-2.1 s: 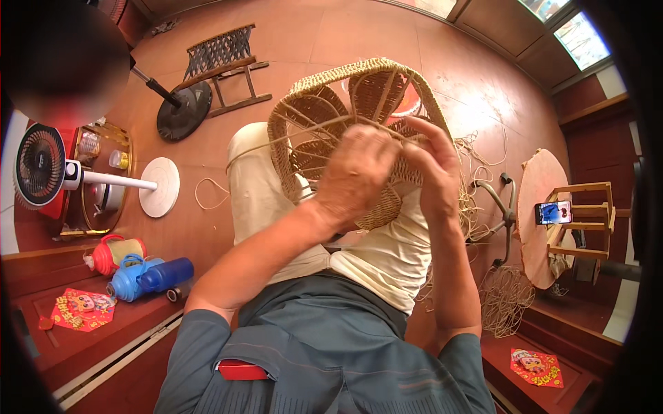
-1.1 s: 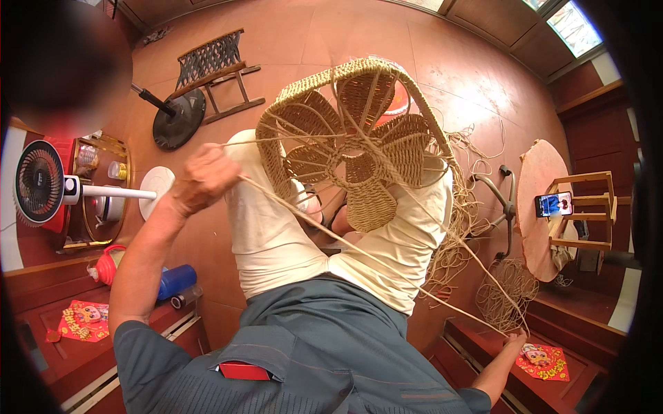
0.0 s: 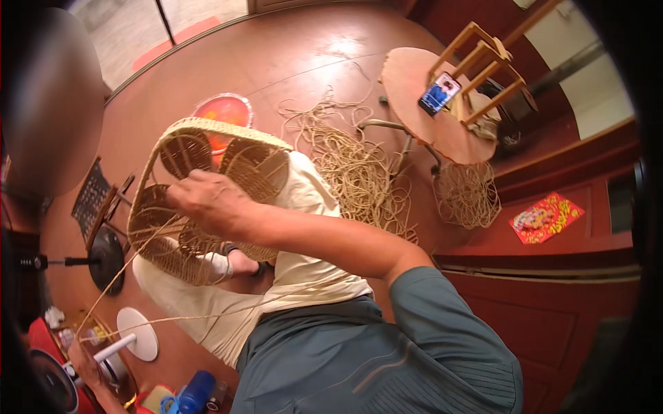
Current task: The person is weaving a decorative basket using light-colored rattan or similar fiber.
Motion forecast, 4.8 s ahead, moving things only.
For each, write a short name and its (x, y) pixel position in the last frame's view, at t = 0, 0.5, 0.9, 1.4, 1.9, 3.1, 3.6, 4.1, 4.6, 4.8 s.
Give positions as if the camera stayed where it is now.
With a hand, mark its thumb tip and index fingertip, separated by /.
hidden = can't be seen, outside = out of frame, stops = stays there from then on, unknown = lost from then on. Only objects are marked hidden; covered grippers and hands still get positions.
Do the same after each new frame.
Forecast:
long rattan weaving strand: (114, 279) (107, 265) (92, 250) (217, 328) (177, 180) (217, 109) (203, 185) (210, 172) (327, 137) (344, 139)
left hand: (81, 340)/(73, 329) (62, 328)/(53, 318) (84, 342)/(78, 333) (159, 331)/(155, 323) (191, 242)/(189, 230) (206, 189)/(203, 180) (199, 198)/(199, 189) (204, 193)/(206, 176) (221, 186)/(224, 171) (216, 190)/(219, 174)
right hand: (188, 204)/(183, 201) (182, 207)/(176, 196) (179, 200)/(173, 182) (172, 203)/(164, 177) (208, 174)/(203, 163) (227, 173)/(208, 140) (205, 177)/(193, 127) (218, 182)/(220, 138) (395, 133)/(397, 114) (443, 134)/(446, 126)

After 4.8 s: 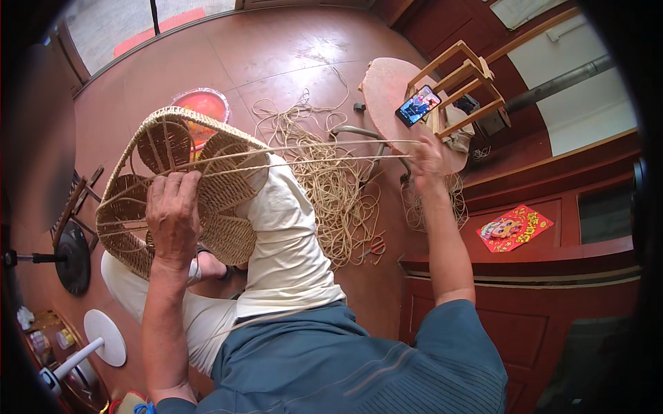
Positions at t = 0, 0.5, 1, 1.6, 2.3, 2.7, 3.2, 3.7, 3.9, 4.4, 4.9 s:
long rattan weaving strand: (321, 144) (334, 183) (286, 177) (354, 179) (249, 165) (156, 197) (144, 300) (148, 276) (172, 228) (187, 280) (227, 202)
left hand: (189, 190)/(193, 173) (204, 180)/(206, 168) (190, 182)/(192, 170) (189, 169)/(188, 162) (187, 166)/(184, 163) (129, 231)/(123, 216) outside (103, 352)/(101, 348) (161, 273)/(151, 257) (92, 332)/(87, 325) (192, 211)/(193, 199)
right hand: (417, 144)/(420, 137) (443, 193)/(446, 187) (210, 175)/(202, 162) (437, 209)/(437, 213) (339, 182)/(339, 171) (194, 188)/(192, 175) (203, 177)/(202, 171) (207, 169)/(204, 161) (209, 166)/(207, 159) (208, 166)/(209, 160) (204, 177)/(204, 171)

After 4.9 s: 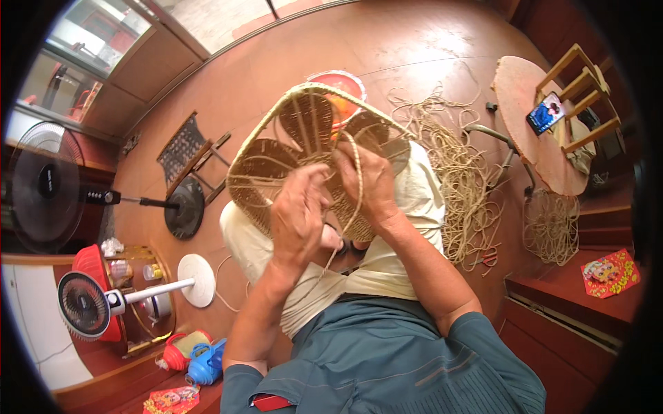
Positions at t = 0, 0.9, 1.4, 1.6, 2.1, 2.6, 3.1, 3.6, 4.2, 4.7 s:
long rattan weaving strand: (359, 181) (303, 178) (322, 183) (328, 176) (315, 117) (346, 151) (349, 189) (337, 190) (212, 194) (233, 194)
left hand: (325, 184)/(326, 174) (270, 167)/(267, 159) (261, 144)/(258, 137) (263, 122)/(259, 116) (241, 111)/(238, 106) (313, 74)/(317, 68) (296, 130)/(287, 126) (240, 174)/(234, 158) (128, 243)/(124, 237) (137, 249)/(133, 239)
right hand: (339, 155)/(338, 149) (326, 172)/(320, 154) (330, 174)/(315, 152) (330, 172)/(316, 149) (329, 174)/(316, 145) (319, 183)/(313, 142) (316, 182)/(311, 148) (306, 172)/(297, 155) (295, 171)/(299, 170) (290, 175)/(305, 176)

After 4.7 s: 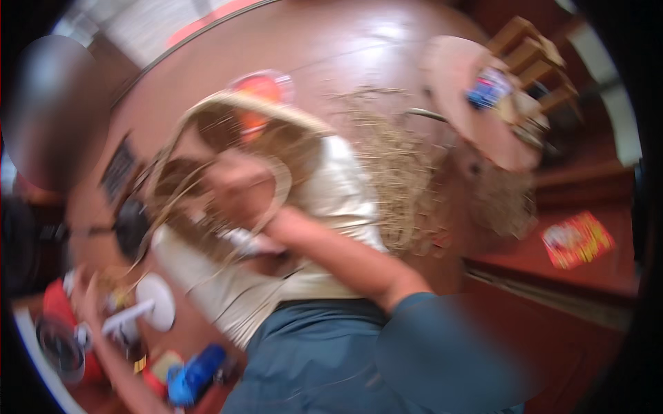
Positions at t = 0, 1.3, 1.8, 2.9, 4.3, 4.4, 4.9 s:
woven flower-pattern basket: (233, 174) (220, 173) (222, 179) (231, 186) (222, 200) (225, 198) (225, 196)
long rattan weaving strand: (161, 212) (150, 260) (160, 276) (161, 275) (196, 179) (213, 169) (228, 149)
left hand: (86, 281)/(81, 271) (110, 401)/(111, 404) outside (154, 196)/(160, 168) (189, 214)/(185, 200) (209, 201)/(205, 187) (218, 176)/(215, 174)
right hand: (207, 188)/(221, 186) (207, 168)/(184, 137) (205, 166)/(174, 132) (199, 187)/(160, 158) (215, 159)/(213, 143) (234, 149)/(230, 136) (244, 99)/(247, 79)

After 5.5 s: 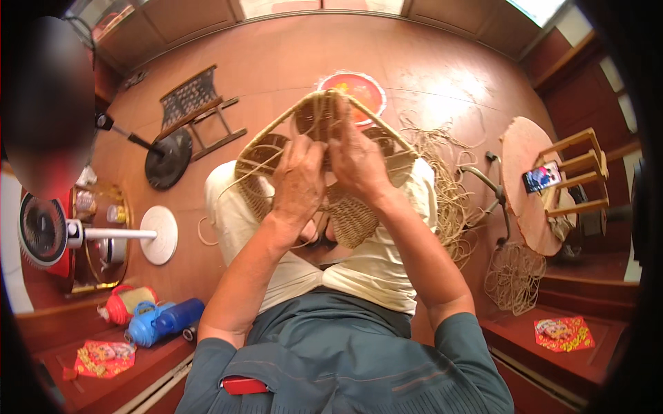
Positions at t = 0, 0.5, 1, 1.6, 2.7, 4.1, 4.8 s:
long rattan weaving strand: (259, 166) (335, 141) (447, 180) (450, 219) (455, 247) (218, 207) (317, 189)
left hand: (320, 157)/(323, 149) (325, 158)/(331, 147) (330, 156)/(338, 146) (325, 156)/(331, 146) (340, 146)/(338, 138) (91, 268)/(99, 268) (245, 227)/(242, 209)
right hand: (334, 145)/(344, 97) (338, 148)/(348, 116) (538, 222)/(540, 217) (543, 300)/(542, 301) (512, 209)/(507, 208) (346, 153)/(349, 149) (347, 146)/(357, 143)

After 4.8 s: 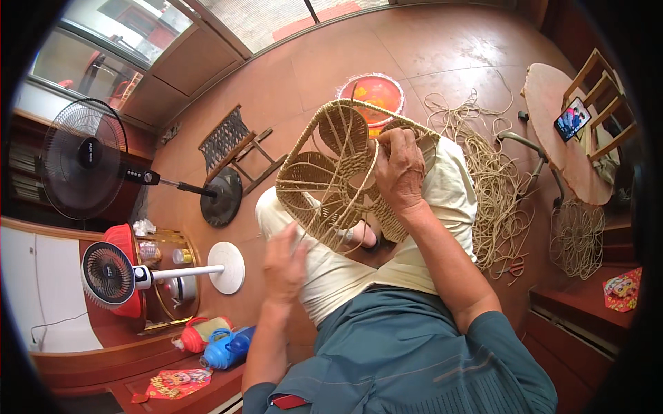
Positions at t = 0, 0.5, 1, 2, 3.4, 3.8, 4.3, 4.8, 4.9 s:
woven flower-pattern basket: (353, 174) (354, 174) (354, 170) (362, 164) (359, 168) stops
long rattan weaving strand: (357, 191) (356, 236) (367, 177) (352, 172) (353, 166) (342, 96) (360, 142) (247, 197) (238, 210)
left hand: (300, 241)/(294, 225) (329, 323)/(328, 318) (384, 221)/(391, 219) (343, 154)/(338, 149) (334, 134)/(325, 133) (333, 146)/(320, 141) (312, 151)/(306, 151) (163, 247)/(167, 243) (164, 253)/(168, 248)
right hand: (375, 145)/(383, 139) (370, 145)/(374, 143) (370, 149)/(374, 149) (368, 159)/(371, 153) (361, 178)/(348, 152) (349, 180)/(346, 152) (352, 179)/(345, 152) (324, 169)/(328, 165) (326, 168)/(331, 165)

